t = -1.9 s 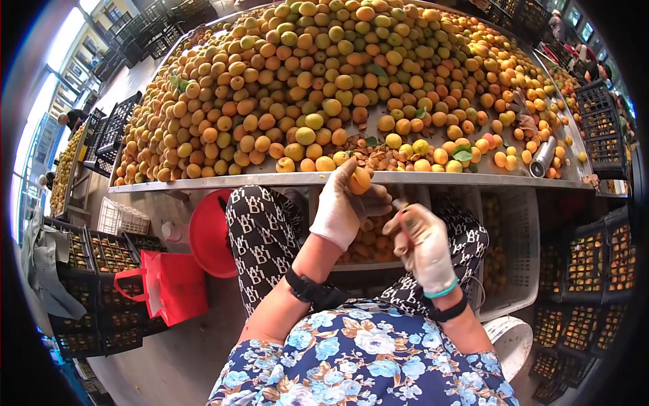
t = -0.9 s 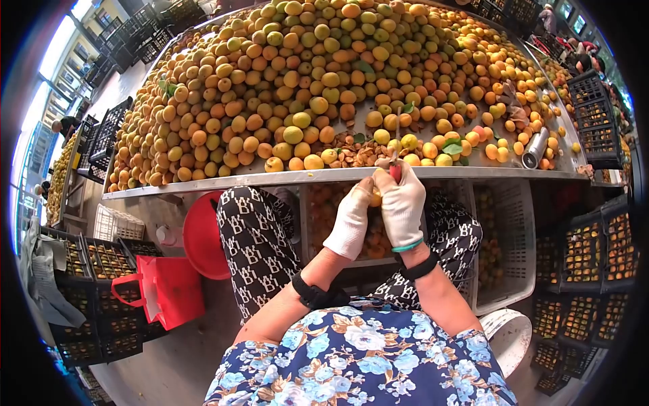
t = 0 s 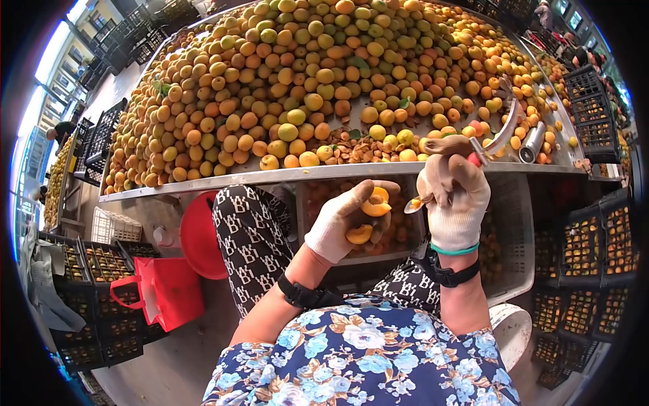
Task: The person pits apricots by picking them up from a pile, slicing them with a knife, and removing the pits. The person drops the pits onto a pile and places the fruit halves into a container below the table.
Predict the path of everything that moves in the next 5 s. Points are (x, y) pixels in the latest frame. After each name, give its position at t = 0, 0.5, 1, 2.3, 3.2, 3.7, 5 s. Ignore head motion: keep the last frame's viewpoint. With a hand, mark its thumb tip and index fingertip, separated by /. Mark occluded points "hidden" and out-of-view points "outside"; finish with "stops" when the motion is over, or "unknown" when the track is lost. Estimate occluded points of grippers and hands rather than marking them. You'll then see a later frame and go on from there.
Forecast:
curved knife with red handle: (497, 140) (486, 155) (447, 166) (397, 167) (414, 165) (436, 165) (374, 130)
orange apricot: (373, 208) (380, 219) (379, 225) (363, 214) (352, 201) (357, 221) hidden
left hand: (364, 181)/(393, 191) (372, 181)/(398, 205) (378, 196)/(385, 213) (360, 175)/(376, 205) (335, 163)/(365, 188) (341, 192)/(355, 195) (333, 172)/(358, 188)
right hand: (459, 160)/(444, 151) (433, 172)/(410, 166) (379, 205)/(379, 194) (376, 185)/(378, 183) (390, 193)/(390, 195) (412, 189)/(417, 192) (358, 155)/(351, 135)

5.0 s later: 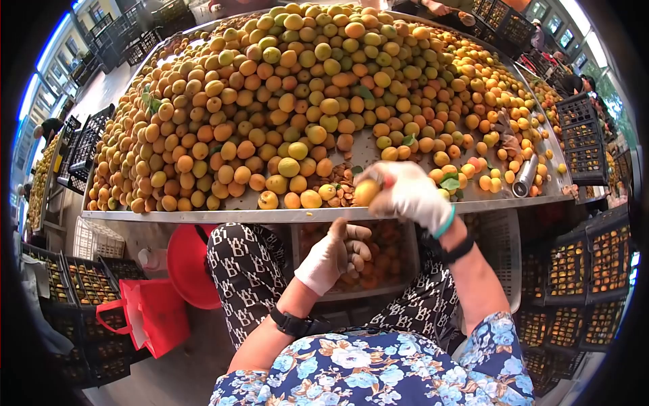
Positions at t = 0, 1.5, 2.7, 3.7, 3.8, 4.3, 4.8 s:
curved knife with red handle: (389, 181) (394, 272) (386, 263) (385, 252) (386, 244) (382, 255) (377, 264)
yellow-orange apricot: (366, 192) (373, 251) (377, 246) (382, 244) (387, 244) (379, 242) (368, 238)
left hand: (342, 221)/(365, 236) (389, 264)/(385, 236) (367, 226)/(389, 237) (375, 226)/(387, 227) (384, 231)/(390, 226) (371, 219)/(391, 232) (364, 223)/(383, 230)
right hand: (372, 207)/(364, 184) (402, 290)/(382, 295) (385, 265)/(377, 278) (388, 263)/(377, 272) (390, 259)/(379, 270) (377, 261)/(375, 262) (375, 270)/(371, 274)

